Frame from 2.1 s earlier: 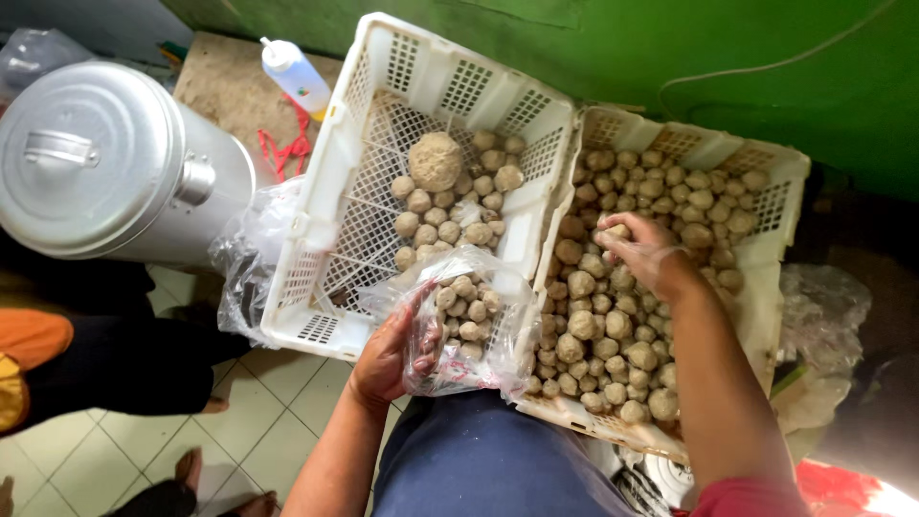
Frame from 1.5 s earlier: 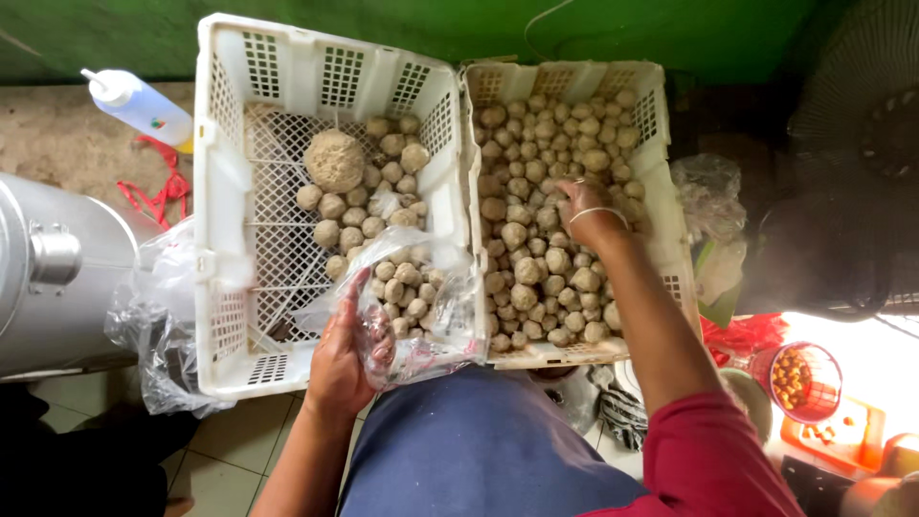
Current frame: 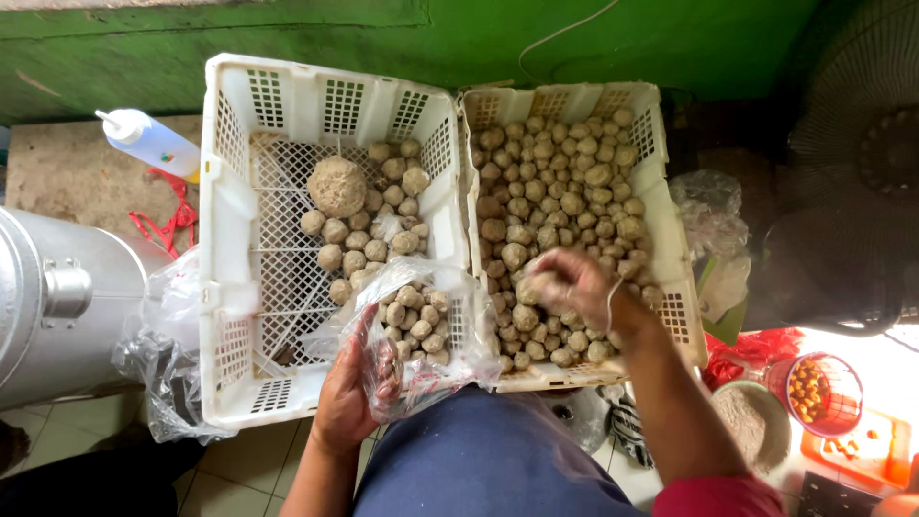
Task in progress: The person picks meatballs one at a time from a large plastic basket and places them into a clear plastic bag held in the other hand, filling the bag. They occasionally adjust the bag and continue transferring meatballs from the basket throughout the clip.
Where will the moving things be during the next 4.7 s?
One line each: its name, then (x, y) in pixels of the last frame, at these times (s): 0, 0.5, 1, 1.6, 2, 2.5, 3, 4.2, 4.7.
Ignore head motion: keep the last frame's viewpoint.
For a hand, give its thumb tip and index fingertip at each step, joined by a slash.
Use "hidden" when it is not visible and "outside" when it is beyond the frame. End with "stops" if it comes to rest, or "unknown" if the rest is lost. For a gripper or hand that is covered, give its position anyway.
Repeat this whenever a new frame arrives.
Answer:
clear plastic bag of meatballs: (418, 333) (411, 337) (407, 338) (398, 338) (381, 345) (380, 342) (395, 345) (395, 352) (379, 351)
left hand: (349, 336)/(374, 305) (345, 344)/(369, 310) (341, 345)/(366, 312) (338, 346)/(365, 313) (327, 349)/(355, 312) (286, 330)/(326, 308) (324, 346)/(360, 320) (313, 353)/(351, 322) (310, 354)/(347, 321)
right hand: (534, 295)/(528, 277) (555, 250)/(554, 228) (524, 295)/(521, 280) (591, 245)/(587, 244) (457, 347)/(434, 325) (434, 366)/(418, 320) (606, 291)/(595, 273) (599, 310)/(580, 287) (414, 387)/(391, 351)

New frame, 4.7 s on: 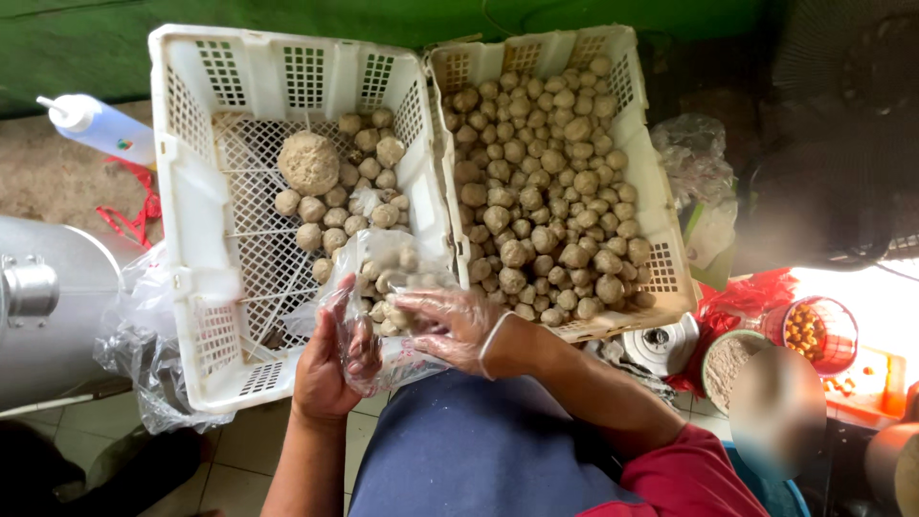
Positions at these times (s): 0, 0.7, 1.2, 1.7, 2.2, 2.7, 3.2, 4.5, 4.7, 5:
right hand: (427, 332)/(401, 300) (567, 251)/(576, 234) (549, 242)/(544, 224) (412, 314)/(394, 296) (525, 241)/(516, 222) (381, 325)/(357, 303) (585, 208)/(598, 205) (564, 228)/(555, 211) (566, 220)/(556, 202) (465, 298)/(438, 280)

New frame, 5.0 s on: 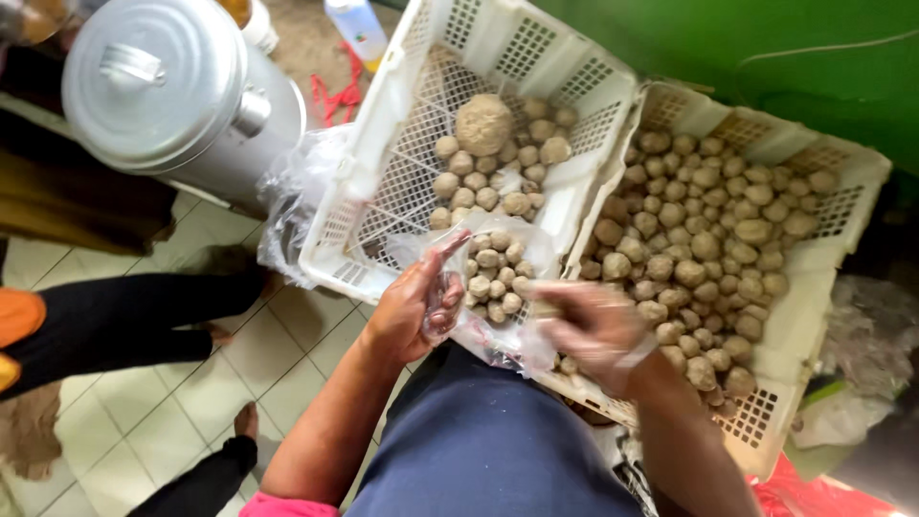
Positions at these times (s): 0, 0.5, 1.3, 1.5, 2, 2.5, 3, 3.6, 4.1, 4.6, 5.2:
clear plastic bag of meatballs: (492, 287) (481, 291) (474, 284) (483, 295) (491, 288) (488, 296) (495, 296) (482, 296) (474, 293) (475, 298) (466, 296)
left hand: (431, 249)/(468, 234) (412, 250)/(453, 239) (421, 252)/(463, 240) (415, 253)/(456, 239) (422, 254)/(462, 240) (412, 265)/(452, 248) (420, 263)/(458, 246) (420, 265)/(456, 246) (415, 255)/(452, 238) (404, 268)/(443, 253) (407, 259)/(448, 243)
right hand: (552, 327)/(539, 296) (737, 293)/(752, 281) (471, 308)/(468, 276) (633, 269)/(635, 257) (622, 301)/(624, 280) (727, 293)/(731, 285) (622, 309)/(613, 289) (737, 292)/(738, 286) (494, 324)/(490, 287) (724, 305)/(729, 301) (541, 306)/(532, 286)

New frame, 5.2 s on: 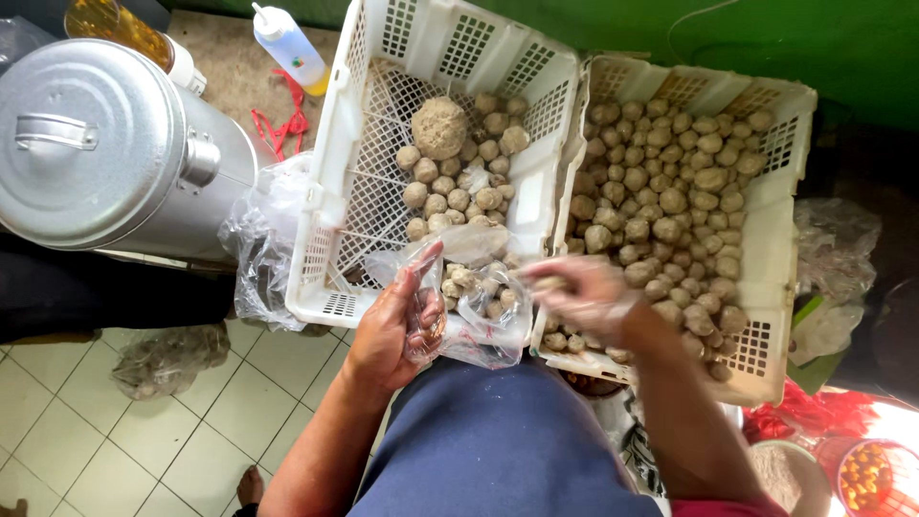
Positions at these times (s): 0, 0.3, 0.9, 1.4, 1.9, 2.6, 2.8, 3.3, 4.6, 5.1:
clear plastic bag of meatballs: (471, 293) (457, 289) (490, 291) (484, 292) (477, 292) (494, 284) (492, 285) (490, 289) stops
left hand: (404, 269)/(439, 245) (391, 267)/(427, 241) (416, 278)/(452, 259) (410, 277)/(445, 252) (406, 278)/(441, 257) (427, 267)/(460, 245) (428, 268)/(461, 246) (420, 275)/(449, 254) stops
right hand: (542, 288)/(528, 271) (498, 278)/(521, 261) (702, 272)/(707, 250) (669, 261)/(673, 251) (519, 294)/(509, 271) (668, 269)/(676, 251) (598, 288)/(586, 258) (679, 254)/(672, 232) (688, 285)/(676, 257) (679, 292)/(669, 252)

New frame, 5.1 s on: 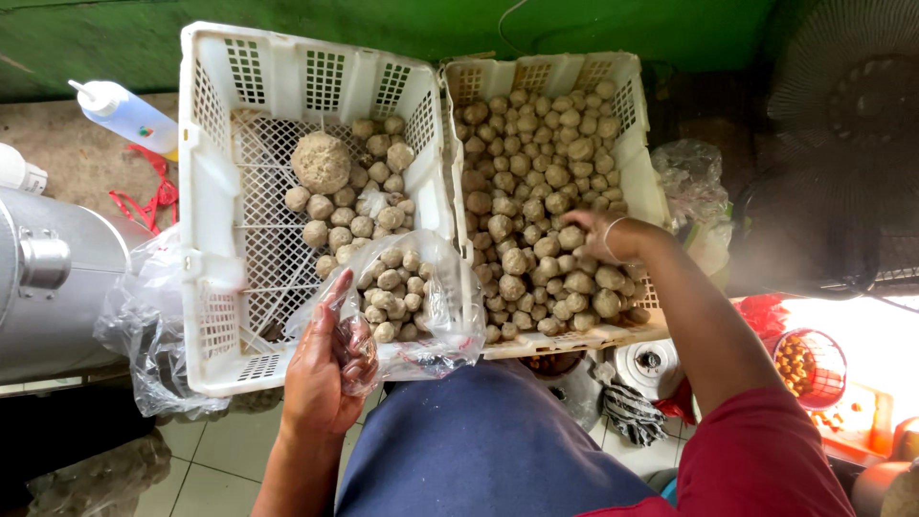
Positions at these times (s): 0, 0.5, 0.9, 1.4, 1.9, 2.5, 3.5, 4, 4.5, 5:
small beige meatball: (572, 237) (399, 327) hidden hidden hidden hidden hidden hidden hidden hidden
left hand: (322, 308)/(347, 275) (323, 307)/(351, 278) (321, 310)/(350, 277) (323, 308)/(350, 278) (314, 306)/(342, 276) (307, 310)/(335, 278) (307, 319)/(333, 288) (318, 304)/(342, 271) (303, 315)/(328, 280) (311, 310)/(337, 278)
right hand: (580, 254)/(562, 221) (423, 347)/(406, 308) (601, 250)/(589, 233) (411, 323)/(395, 278) (610, 258)/(598, 249) (566, 227)/(559, 232) (560, 206)/(560, 188) (525, 238)/(514, 225) (537, 205)/(531, 192) (494, 266)/(476, 256)

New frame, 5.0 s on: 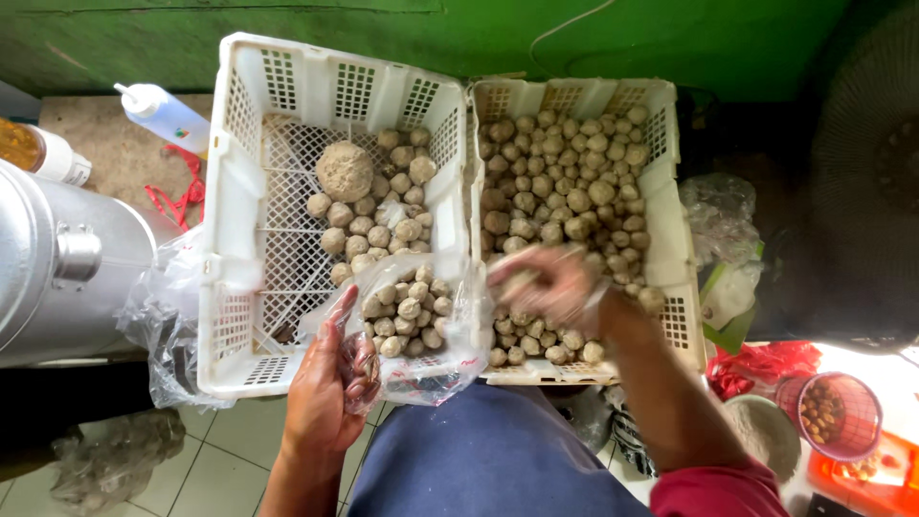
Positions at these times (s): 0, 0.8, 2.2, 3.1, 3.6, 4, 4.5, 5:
clear plastic bag of meatballs: (409, 323) (411, 323) (386, 324) (338, 340) (346, 342) (357, 331) (406, 327) (391, 333)
left hand: (323, 325)/(352, 292) (321, 322)/(350, 290) (347, 315)/(362, 278) (354, 314)/(368, 277) (354, 302)/(374, 273) (401, 334)/(386, 288) (335, 348)/(363, 314) (334, 346)/(361, 308)
right hand: (509, 292)/(493, 280) (594, 237)/(590, 221) (593, 260)/(587, 245) (428, 303)/(411, 304) (443, 300)/(443, 258) (522, 332)/(518, 310) (595, 204)/(597, 188) (581, 186)/(584, 173)

